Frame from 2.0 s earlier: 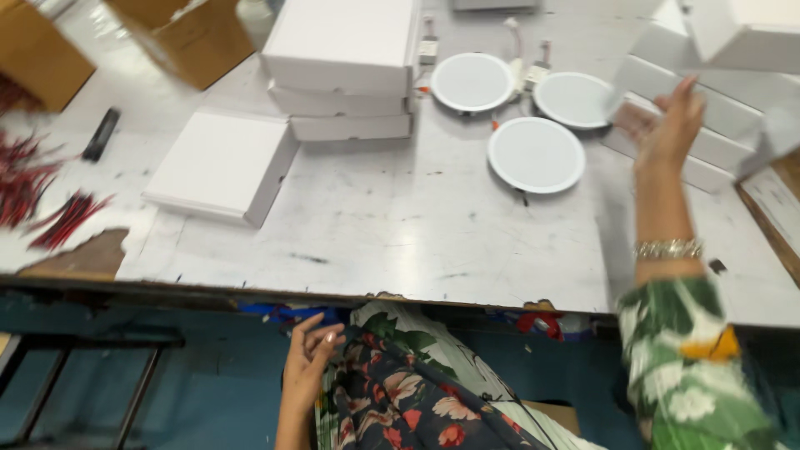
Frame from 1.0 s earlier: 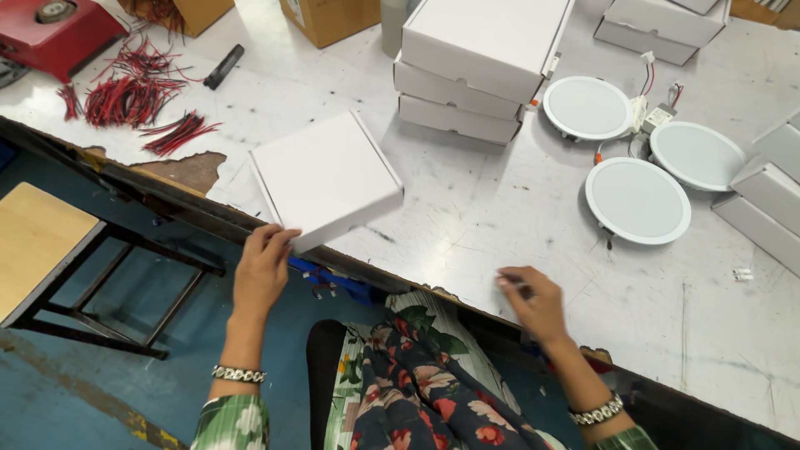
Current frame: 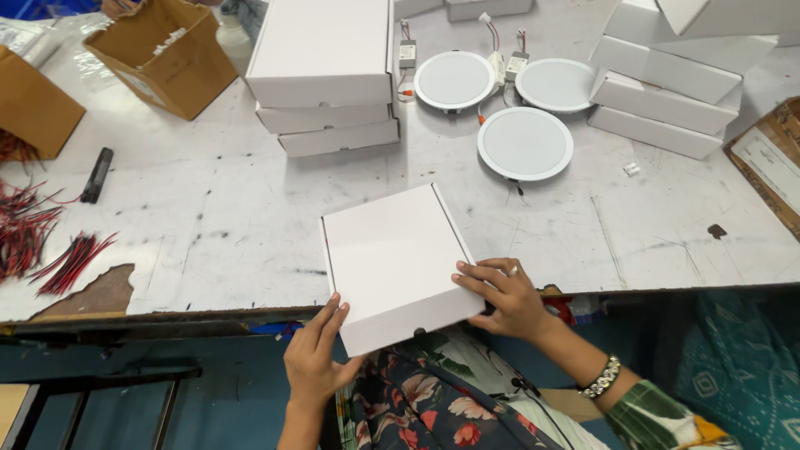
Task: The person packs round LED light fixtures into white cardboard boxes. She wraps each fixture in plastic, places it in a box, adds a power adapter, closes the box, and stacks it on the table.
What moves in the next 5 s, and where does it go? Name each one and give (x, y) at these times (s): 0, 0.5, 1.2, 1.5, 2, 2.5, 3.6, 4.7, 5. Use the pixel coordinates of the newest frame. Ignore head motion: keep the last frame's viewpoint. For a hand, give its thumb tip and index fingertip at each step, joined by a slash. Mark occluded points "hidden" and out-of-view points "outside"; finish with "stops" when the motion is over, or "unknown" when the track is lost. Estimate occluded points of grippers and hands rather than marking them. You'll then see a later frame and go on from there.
white cardboard box with brown interior: (398, 266) (370, 264) (284, 261) (292, 251) (297, 236) (291, 235) (300, 242) (286, 242) (286, 242)
clear plastic bag: hidden (351, 309) (351, 309) (351, 309) (363, 292) (297, 296) (285, 269) (334, 255) (330, 244)
left hand: (366, 344)/(343, 307) (318, 316)/(308, 312) (101, 231)/(105, 249) (136, 251)/(72, 256) (357, 282)/(346, 267) (304, 267)/(313, 241) (321, 286)/(314, 284) (391, 300)/(383, 283) (386, 294)/(380, 273)
right hand: (469, 317)/(460, 281) (439, 264)/(467, 244) (388, 321)/(372, 301) (385, 320)/(387, 310) (384, 314)/(383, 292) (386, 263)/(385, 211) (377, 224)/(375, 203) (528, 193)/(532, 190) (540, 158)/(532, 164)

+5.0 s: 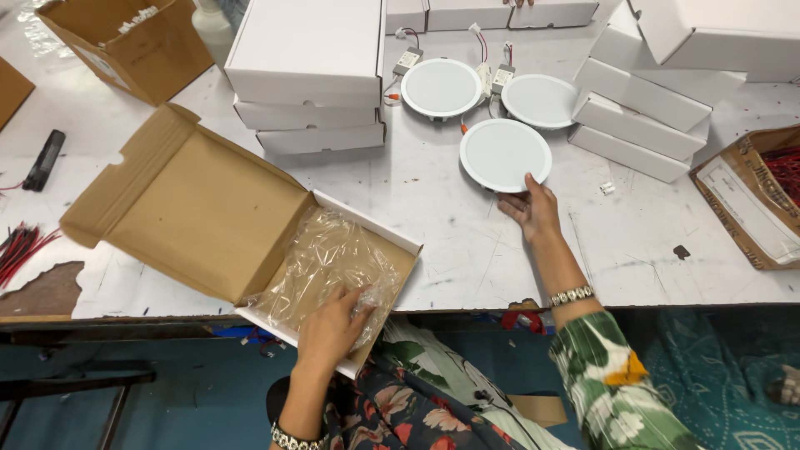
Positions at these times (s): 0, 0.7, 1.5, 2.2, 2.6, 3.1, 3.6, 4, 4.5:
clear plastic bag: (328, 265) (326, 263) (296, 238) (263, 249) (318, 266) (377, 314) (339, 282) (385, 239) (424, 197)
round white LED light fixture: (505, 155) (511, 196) (396, 320) (392, 309) (431, 271) (424, 267) (398, 330) (410, 316) (442, 250)
white power adapter with wires: (484, 80) (475, 131) (379, 240) (366, 230) (372, 232) (380, 236) (388, 239) stops
left hand: (371, 306)/(365, 283) (359, 287)/(353, 272) (299, 232)/(282, 207) (328, 219)/(323, 193) (399, 255)/(382, 216) (404, 299)/(416, 248) (429, 311)/(436, 262) (363, 293)/(348, 271) (416, 320)/(411, 313)
right hand: (529, 176)/(520, 180) (540, 226)/(534, 203) (449, 308)/(443, 283) (444, 305)/(453, 278) (473, 276)/(488, 249) (467, 278)/(474, 251) (437, 313)/(457, 255) (468, 286)/(482, 251) (487, 247)/(496, 227)

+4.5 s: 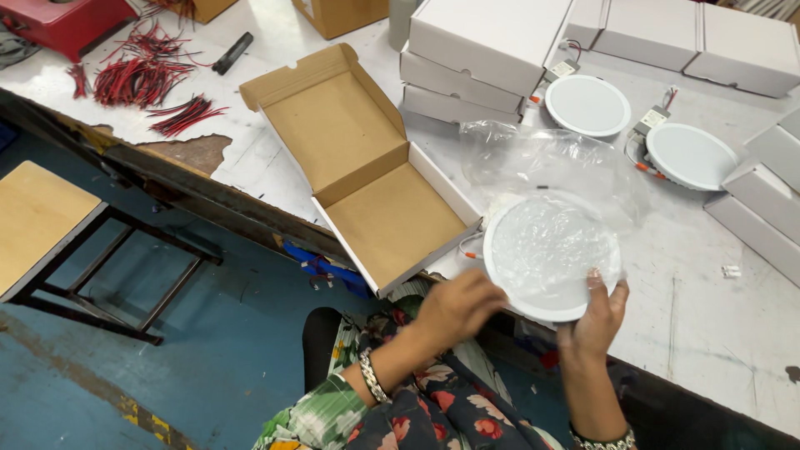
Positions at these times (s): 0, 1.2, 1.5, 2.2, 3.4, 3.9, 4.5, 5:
white cardboard box with brown interior: (360, 175) (360, 175) (360, 175) (361, 180) (365, 193) stops
clear plastic bag: (552, 200) (534, 354) (502, 285) (716, 256) (409, 223) (411, 229) (398, 237) (394, 238)
round white LED light fixture: (551, 255) (549, 328) (534, 330) (711, 264) (391, 223) (399, 231) (393, 239) (394, 239)
white power adapter with wires: (518, 219) (518, 219) (523, 235) (532, 268) (523, 204) (508, 205) (468, 214) (470, 222)
left hand: (501, 306)/(498, 298) (549, 264)/(573, 269) (528, 288)/(557, 281) (460, 264)/(456, 232) (443, 296)/(438, 243) (442, 293)/(447, 271) (443, 307)/(440, 269) (458, 321)/(446, 271)
right hand: (592, 273)/(604, 260) (566, 314)/(540, 293) (566, 312)/(544, 288) (733, 333)/(739, 290) (530, 244)/(535, 235) (529, 194)/(530, 198) (471, 202)/(477, 189) (468, 210)/(474, 206)

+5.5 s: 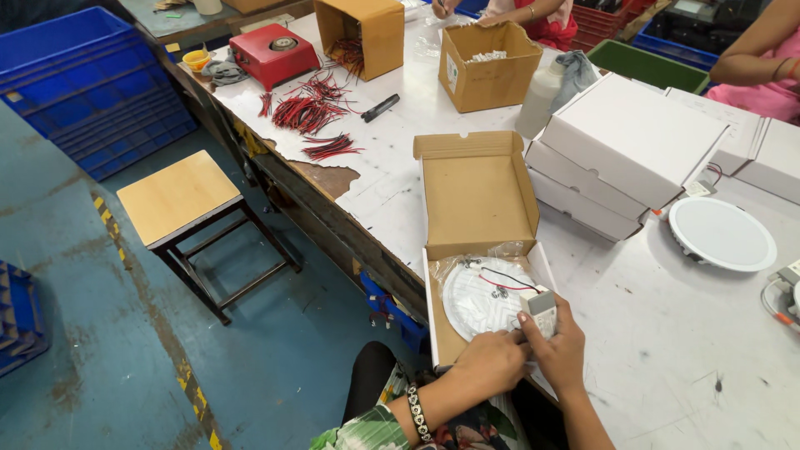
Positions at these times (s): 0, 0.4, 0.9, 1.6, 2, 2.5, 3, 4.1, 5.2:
white power adapter with wires: (539, 314) (538, 317) (534, 317) (537, 317) (536, 317) (582, 324) (581, 323) (578, 325) (574, 319)
left hand: (530, 373)/(525, 354) (531, 374)/(524, 356) (531, 374)/(518, 356) (533, 379)/(521, 363) (533, 381)/(522, 363) (536, 382)/(538, 343) (536, 383)/(537, 347) (536, 382)/(537, 348) (289, 52)/outside
right hand: (524, 317)/(543, 296) (523, 318)/(542, 297) (519, 316)/(536, 295) (522, 320)/(542, 298) (522, 321)/(541, 300) (588, 314)/(584, 295) (582, 313)/(581, 302) (574, 315)/(576, 303) (570, 309)/(574, 302)

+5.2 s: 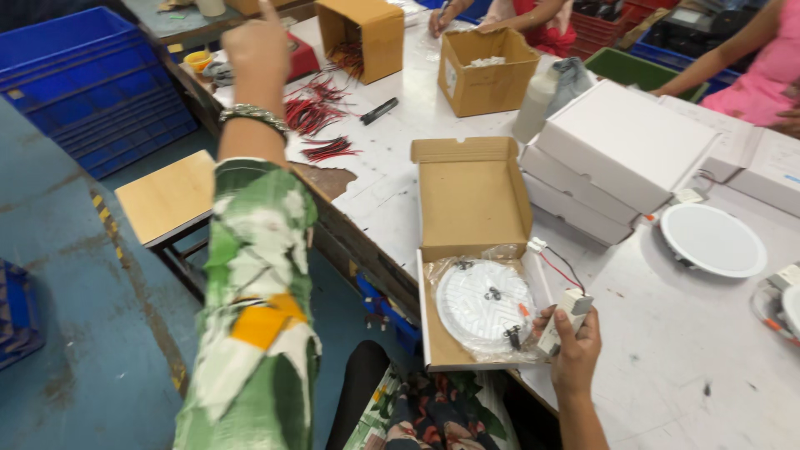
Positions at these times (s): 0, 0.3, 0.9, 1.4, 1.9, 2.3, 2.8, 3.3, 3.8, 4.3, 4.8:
white cardboard box with brown interior: (475, 252) (475, 252) (475, 252) (475, 252) (475, 252) (475, 252) (475, 252) (484, 245) (457, 205) (438, 191) (448, 190)
clear plastic bag: (485, 305) (485, 305) (485, 305) (485, 305) (477, 307) (474, 315) (460, 315) (480, 305) stops
round white LED light fixture: (485, 305) (485, 305) (485, 305) (485, 305) (469, 304) (473, 318) (460, 319) (478, 304) stops
white power adapter with wires: (565, 321) (552, 324) (555, 322) (558, 324) (583, 325) (527, 303) (476, 267) (514, 281) stops
left hand: (285, 53)/outside (296, 66)/(265, 9) (278, 81)/(225, 13) (461, 228)/(476, 203) (524, 317)/(515, 282) (512, 303)/(509, 284) (495, 301)/(495, 289) (458, 284)/(457, 266) (432, 259)/(445, 249) (400, 230)/(406, 216) (106, 365)/(103, 368)
right hand: (560, 310)/(564, 303) (551, 312)/(554, 303) (549, 307)/(553, 298) (552, 310)/(555, 300) (605, 306)/(588, 286) (531, 289)/(543, 270) (499, 276)/(503, 258) (523, 292)/(536, 267) (505, 251)/(509, 236) (489, 225)/(499, 212) (305, 297)/(304, 288)

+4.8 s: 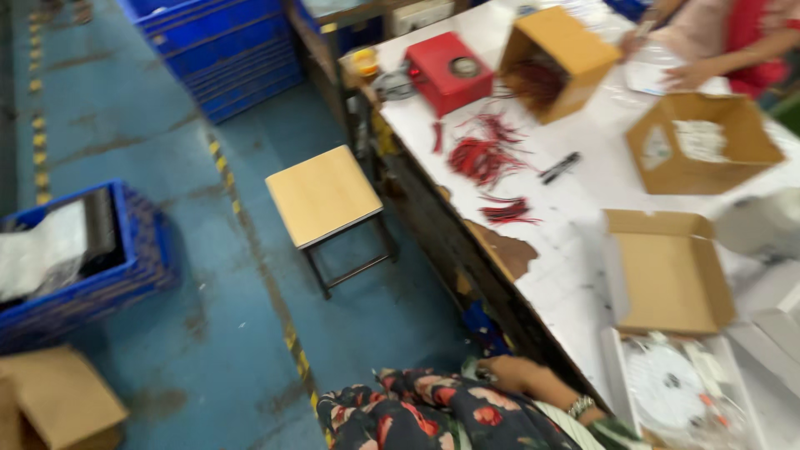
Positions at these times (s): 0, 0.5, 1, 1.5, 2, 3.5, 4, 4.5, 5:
left hand: (306, 402)/(298, 399) (332, 377)/(328, 368) (223, 235)/(221, 232) (128, 108)/(135, 115) (245, 102)/(257, 103) outside outside outside outside
right hand: (487, 386)/(477, 368) (433, 313)/(436, 307) (307, 175)/(309, 172) (265, 171)/(275, 173) (284, 153)/(293, 163) outside outside outside outside

